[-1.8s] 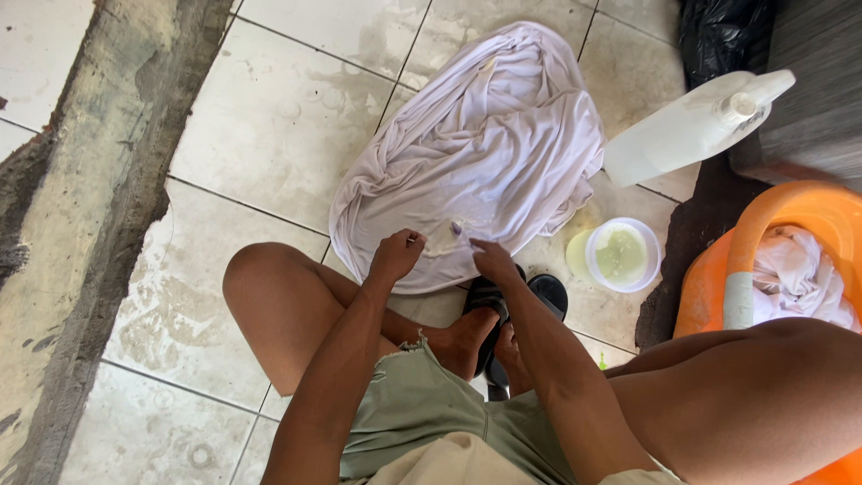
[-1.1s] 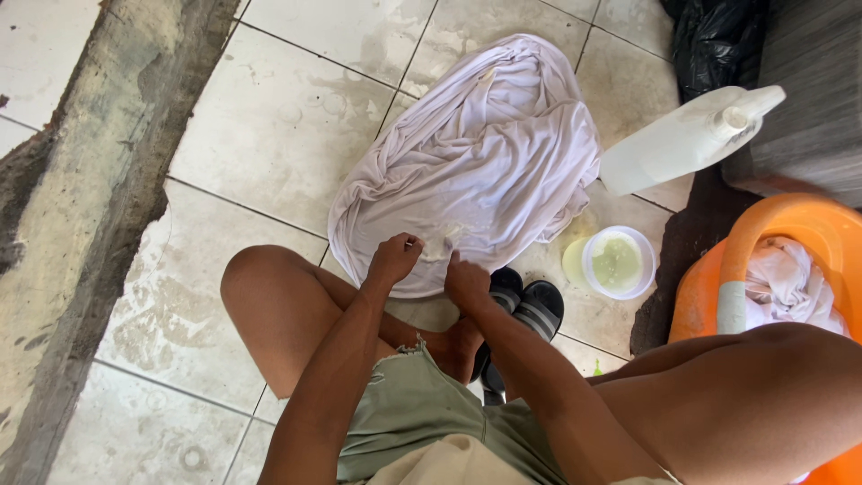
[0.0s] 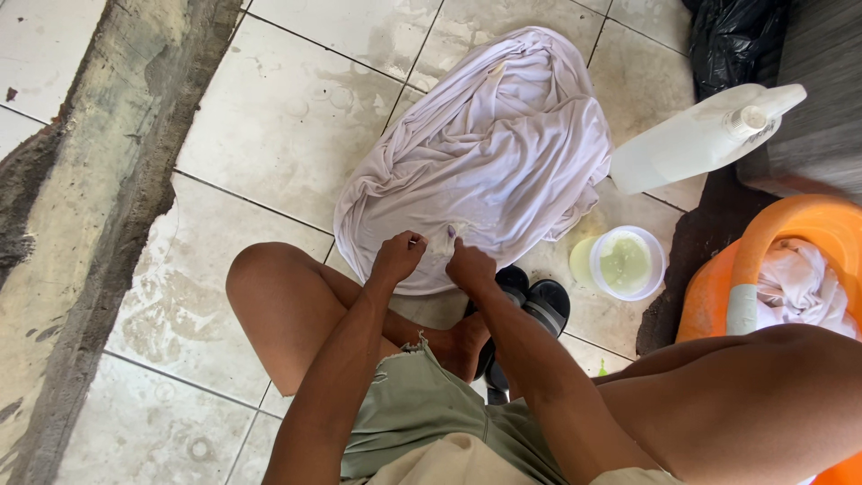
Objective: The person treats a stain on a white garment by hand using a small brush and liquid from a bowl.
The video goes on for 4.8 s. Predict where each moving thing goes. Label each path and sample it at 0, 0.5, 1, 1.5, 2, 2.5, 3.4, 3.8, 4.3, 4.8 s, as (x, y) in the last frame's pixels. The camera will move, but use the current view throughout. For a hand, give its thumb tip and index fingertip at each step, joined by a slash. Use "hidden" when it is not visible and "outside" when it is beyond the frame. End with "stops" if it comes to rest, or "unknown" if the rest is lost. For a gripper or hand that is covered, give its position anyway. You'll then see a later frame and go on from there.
right hand: (451, 263)/(459, 240) (449, 253)/(455, 238) (457, 253)/(462, 235) (456, 262)/(465, 237) (456, 269)/(465, 243) (456, 282)/(464, 252) (474, 264)/(468, 245) (467, 259)/(460, 247) (473, 250)/(469, 240) (475, 249)/(470, 240)

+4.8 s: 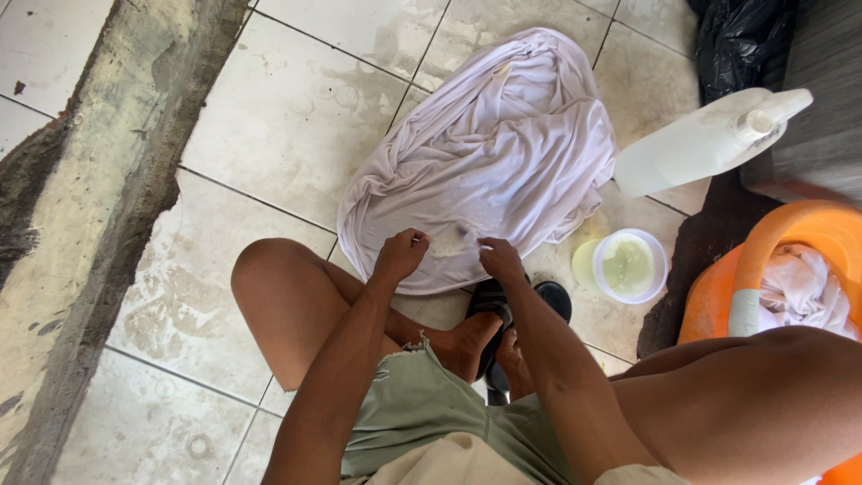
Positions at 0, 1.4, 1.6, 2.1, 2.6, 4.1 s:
small toothbrush with purple head: (478, 242) (470, 260) (474, 252) (475, 248) (470, 254) (477, 248)
right hand: (480, 249)/(475, 240) (472, 266)/(466, 255) (479, 256)/(474, 246) (476, 256)/(472, 242) (473, 259)/(468, 249) (487, 255)/(475, 242)

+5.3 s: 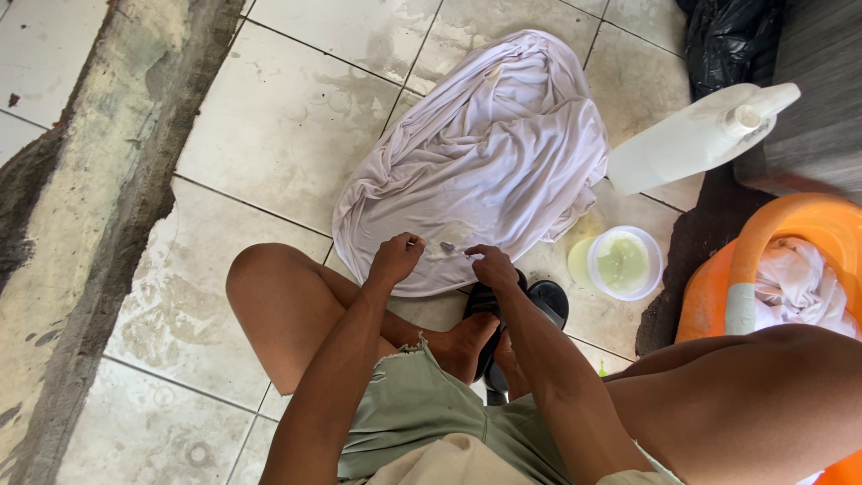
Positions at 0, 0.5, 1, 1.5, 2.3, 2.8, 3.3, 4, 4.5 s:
small toothbrush with purple head: (470, 256) (469, 251) (465, 251) (462, 251) (469, 253) (467, 253) (482, 246) (602, 267) (523, 249)
right hand: (477, 260)/(467, 251) (477, 256)/(468, 249) (463, 265)/(465, 244) (457, 271)/(464, 246) (471, 264)/(466, 248) (471, 254)/(462, 248) (484, 254)/(480, 241) (597, 274)/(595, 273) (521, 267)/(524, 251)

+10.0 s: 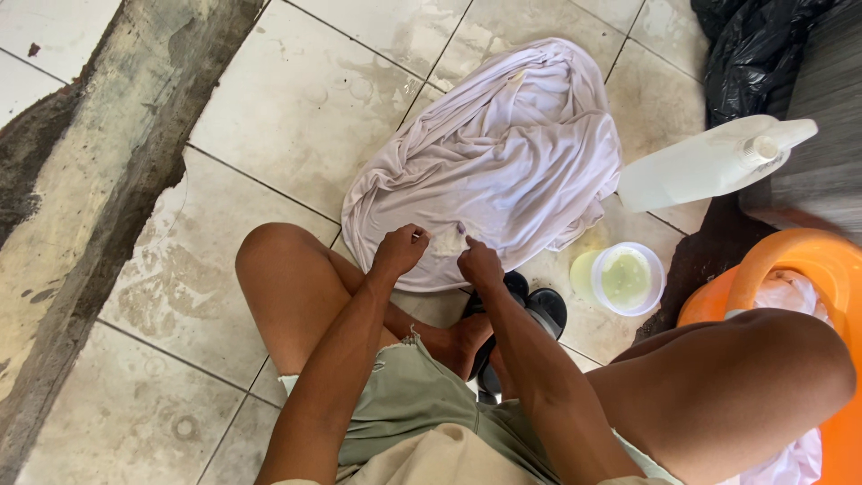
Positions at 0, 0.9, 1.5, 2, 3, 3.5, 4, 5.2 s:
small toothbrush with purple head: (469, 242) (472, 241) (463, 257) (466, 257) (460, 261) (465, 258) stops
left hand: (428, 237)/(424, 236) (433, 247)/(430, 248) (443, 248)/(439, 248) (439, 244)/(435, 243) (436, 247)/(433, 246) stops
right hand: (469, 249)/(466, 237) (473, 249)/(470, 234) (461, 277)/(465, 255) (465, 279)/(469, 254) (459, 286)/(461, 260) (463, 282)/(467, 257) (468, 273)/(471, 250) (466, 264)/(468, 254)

